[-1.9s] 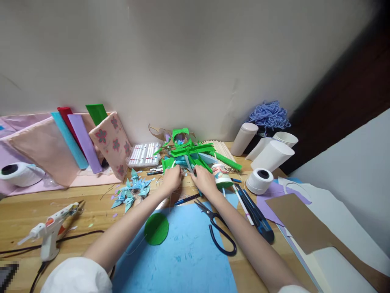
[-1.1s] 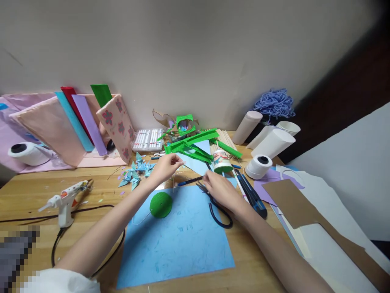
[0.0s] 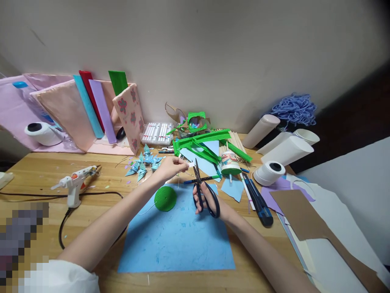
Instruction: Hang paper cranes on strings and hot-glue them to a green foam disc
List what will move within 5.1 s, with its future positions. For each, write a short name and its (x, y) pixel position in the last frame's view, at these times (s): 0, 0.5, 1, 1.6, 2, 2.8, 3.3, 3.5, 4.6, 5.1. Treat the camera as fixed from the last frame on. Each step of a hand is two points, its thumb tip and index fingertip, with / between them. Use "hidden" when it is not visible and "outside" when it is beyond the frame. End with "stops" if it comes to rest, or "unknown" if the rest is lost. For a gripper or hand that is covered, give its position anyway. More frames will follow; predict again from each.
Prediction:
small white paper piece: (191, 165) (191, 167) (190, 164) (190, 166) (188, 165) (188, 166) (188, 168) (189, 169) (187, 168) (164, 213)
left hand: (189, 166)/(188, 170) (191, 167)/(189, 171) (190, 163)/(186, 170) (191, 167)/(189, 172) (187, 166)/(187, 169) (188, 168)/(188, 170) (188, 169)/(188, 173) (189, 169)/(188, 172) (189, 168)/(187, 174) (166, 211)/(166, 215)
right hand: (201, 181)/(193, 194) (199, 181)/(192, 194) (197, 184)/(195, 194) (196, 183)/(193, 196) (196, 186)/(193, 196) (194, 188)/(192, 199) (193, 187)/(191, 199) (192, 190)/(192, 200) (191, 192)/(198, 200) (195, 197)/(199, 190)

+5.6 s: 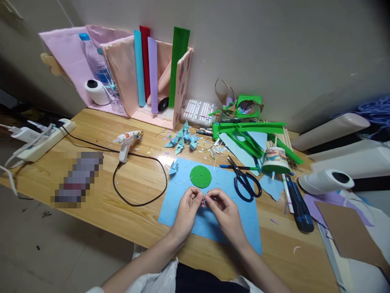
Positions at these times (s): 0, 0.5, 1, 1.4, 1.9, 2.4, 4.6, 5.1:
small white paper piece: (204, 198) (203, 176) (207, 183) (208, 180) hidden hidden (192, 176) (192, 176)
left hand: (204, 192)/(203, 197) (201, 196)/(204, 190) (201, 198)/(207, 192) (198, 199)/(205, 195) (197, 199)/(205, 196) (198, 199)/(205, 196) (125, 175)/(123, 168) (119, 164)/(120, 160)
right hand: (206, 197)/(206, 199) (202, 177)/(201, 179) (209, 184)/(208, 181) (210, 180)/(209, 182) (196, 173)/(195, 174) (195, 174)/(193, 176) unknown

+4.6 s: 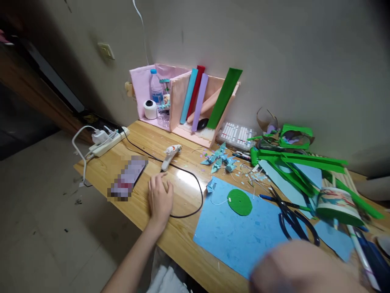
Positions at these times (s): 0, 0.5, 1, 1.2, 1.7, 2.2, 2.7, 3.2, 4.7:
white hot glue gun: (171, 154) (172, 156) (207, 152) (289, 182) (320, 223) (316, 223) (313, 222) (310, 222) (284, 229)
blue paper crane: (208, 160) (208, 160) (208, 160) (208, 160) (209, 159) (211, 157) (227, 227) (220, 242) (216, 238)
left hand: (169, 182)/(168, 176) (163, 170)/(163, 168) (151, 193)/(163, 182) (161, 237)/(174, 222) (226, 162)/(224, 161) (220, 149)/(216, 151) (238, 217)/(235, 219) (237, 220)/(229, 227) (234, 210)/(231, 214)

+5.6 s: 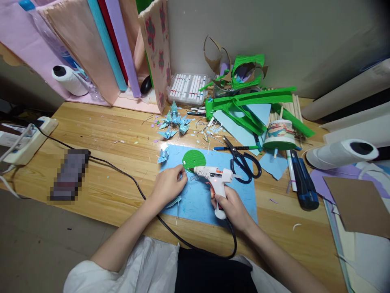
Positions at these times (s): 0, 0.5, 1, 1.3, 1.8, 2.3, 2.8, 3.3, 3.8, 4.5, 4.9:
white hot glue gun: (218, 180) (227, 181) (167, 160) (108, 129) (114, 128) stops
left hand: (185, 173)/(185, 176) (185, 171)/(183, 174) (118, 179)/(129, 181) (80, 181)/(88, 178) (115, 168)/(122, 170) (127, 165)/(132, 170) (130, 167)/(135, 172) (151, 163)/(154, 168) (167, 161)/(167, 167) (176, 157)/(176, 164) (187, 152)/(186, 159)
right hand: (213, 192)/(213, 200) (220, 196)/(217, 202) (159, 179)/(149, 176) (92, 145)/(103, 141) (115, 143)/(120, 137) (154, 123)/(155, 123) (154, 112)/(156, 115) (202, 116)/(193, 116) (213, 127)/(212, 127) (216, 126)/(214, 128) (217, 125)/(215, 127)

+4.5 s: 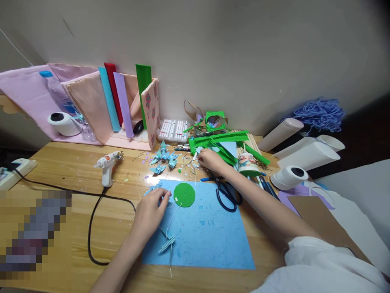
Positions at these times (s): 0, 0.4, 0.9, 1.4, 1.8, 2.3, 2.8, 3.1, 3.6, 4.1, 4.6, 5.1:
small white paper piece: hidden hidden hidden (200, 155) (194, 160) (188, 186) (175, 205) stops
left hand: (169, 193)/(170, 200) (179, 187)/(179, 194) (191, 177)/(190, 182) (198, 158)/(197, 157) (191, 159)/(190, 162) (185, 181)/(187, 183) (178, 190)/(181, 192) (178, 190)/(181, 193) stops
right hand: (201, 160)/(199, 162) (202, 159)/(200, 161) (202, 158)/(201, 160) (200, 156)/(200, 158) (204, 155)/(201, 155) (191, 187)/(191, 187) (183, 203)/(183, 204) (184, 205)/(183, 206) (186, 205)/(184, 207) (184, 205)/(182, 207) stops

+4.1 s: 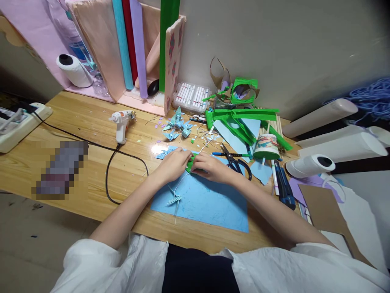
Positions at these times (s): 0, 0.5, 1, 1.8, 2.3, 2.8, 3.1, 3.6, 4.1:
white hot glue gun: (122, 120) (122, 120) (122, 120) (122, 120) (122, 120) (122, 120) (122, 120) (119, 125) (174, 134)
blue paper crane: (165, 153) (165, 153) (165, 153) (165, 153) (165, 153) (163, 140) stops
blue paper crane: (174, 199) (174, 199) (174, 199) (178, 198) (165, 170) (163, 153) stops
left hand: (190, 157)/(191, 161) (190, 157)/(191, 162) (190, 157)/(191, 162) (191, 194)/(188, 176) (168, 176)/(172, 166) (167, 158)/(171, 144) (126, 149)/(133, 148) (115, 147)/(115, 141) (121, 136)/(127, 132)
right hand: (193, 171)/(191, 173) (193, 171)/(191, 172) (193, 169)/(192, 171) (200, 175)/(194, 156) (194, 174)/(194, 149) (188, 166)/(197, 147) (165, 154)/(160, 156) (107, 135)/(118, 129) (157, 149)/(155, 143)

